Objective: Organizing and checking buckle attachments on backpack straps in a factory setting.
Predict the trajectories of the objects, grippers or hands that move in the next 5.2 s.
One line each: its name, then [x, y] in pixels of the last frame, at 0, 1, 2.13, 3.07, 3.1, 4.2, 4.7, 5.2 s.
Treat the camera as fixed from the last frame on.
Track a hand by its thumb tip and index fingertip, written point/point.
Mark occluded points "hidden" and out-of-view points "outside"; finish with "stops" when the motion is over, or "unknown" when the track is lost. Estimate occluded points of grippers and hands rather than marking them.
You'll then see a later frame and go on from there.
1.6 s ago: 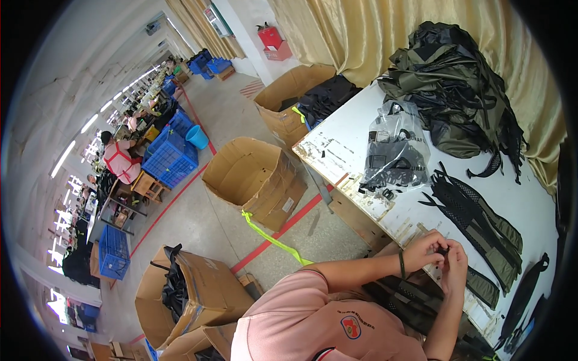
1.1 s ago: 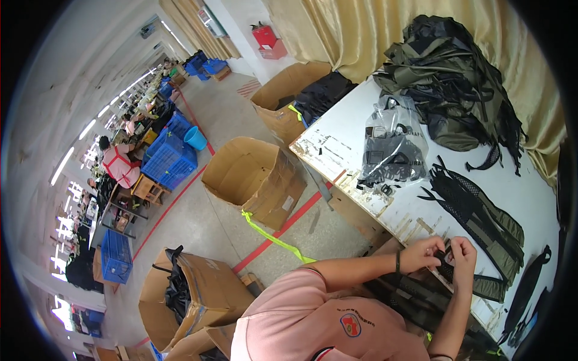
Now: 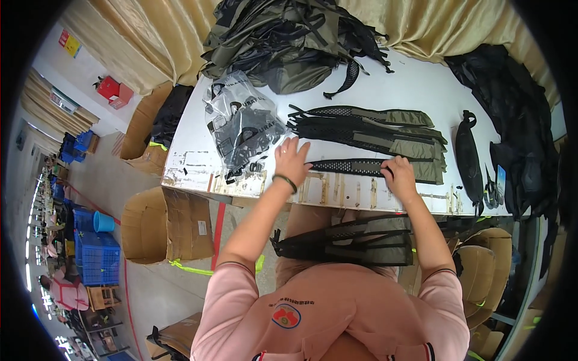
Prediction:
olive and black mesh shoulder strap: [377, 168] [387, 181] [390, 186] [389, 189] [389, 189] [389, 184] [386, 193] [348, 231]
black plastic buckle: hidden [255, 170] [307, 181] [314, 180] [314, 180] [326, 182] [314, 193] hidden
left hand: [310, 167]/[308, 148] [264, 174]/[258, 167] [301, 177]/[304, 172] [306, 174]/[307, 170] [306, 173]/[308, 171] [329, 187]/[327, 177] [313, 199]/[313, 193] [297, 204]/[291, 191]
right hand: [386, 172]/[387, 168] [315, 176]/[315, 171] [318, 185]/[314, 184] [320, 184]/[319, 179] [320, 184]/[319, 178] [331, 179]/[335, 173] [341, 168]/[341, 170] [385, 167]/[381, 157]

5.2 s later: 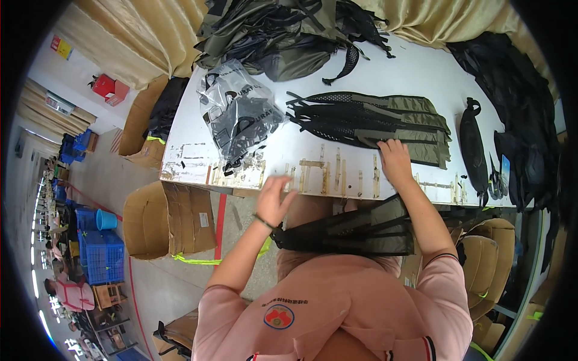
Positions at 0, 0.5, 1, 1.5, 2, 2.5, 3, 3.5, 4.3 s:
olive and black mesh shoulder strap: [377, 144] [388, 172] [392, 176] [393, 178] [392, 178] [392, 179] [398, 179] [399, 178] [400, 183]
black plastic buckle: hidden hidden hidden hidden hidden hidden [260, 156] [257, 153] [317, 170]
left hand: [296, 194]/[290, 181] [327, 169]/[329, 159] [324, 180]/[323, 182] [273, 141]/[258, 122] [268, 162]/[266, 148] [273, 164]/[263, 154] [269, 162]/[261, 154] [264, 154]/[263, 147] [308, 165]/[315, 167]
right hand: [386, 154]/[382, 144] [407, 183]/[402, 175] [333, 185]/[327, 166] [329, 176]/[328, 173] [327, 174]/[326, 173] [322, 177]/[322, 175] [326, 172]/[324, 170] stops

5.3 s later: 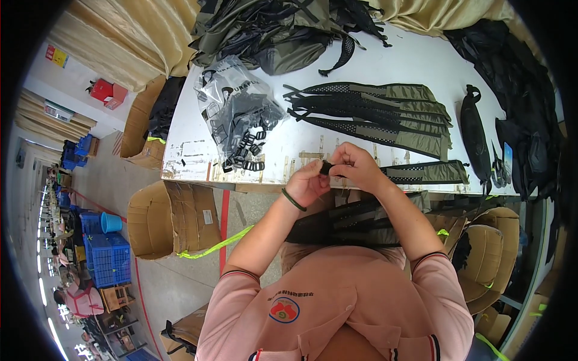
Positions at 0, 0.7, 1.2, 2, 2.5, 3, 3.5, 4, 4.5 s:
olive and black mesh shoulder strap: [404, 173] [398, 173] [398, 171] [379, 201] [352, 214] [352, 214] [352, 214] hidden hidden
olive and black mesh shoulder strap: [376, 134] [376, 134] [376, 134] [378, 134] [383, 161] [394, 163] [393, 167] [397, 167] [400, 170]
black plastic buckle: [325, 168] [328, 170] [334, 169] [308, 207] hidden hidden hidden hidden hidden
black plastic buckle: hidden hidden hidden hidden hidden hidden [261, 163] [303, 164] [317, 167]
left hand: [318, 161]/[323, 166] [326, 158]/[324, 162] [333, 171]/[330, 166] [308, 208]/[310, 203] [314, 160]/[316, 148] [317, 170]/[317, 170] [265, 169]/[260, 161] [295, 160]/[302, 162] [310, 160]/[317, 165]
right hand: [333, 171]/[331, 166] [336, 171]/[336, 166] [334, 173]/[342, 165] [359, 150]/[360, 143] [386, 176]/[388, 168] [342, 171]/[338, 153] [323, 172]/[320, 166] [325, 167]/[325, 165] [328, 171]/[322, 170]

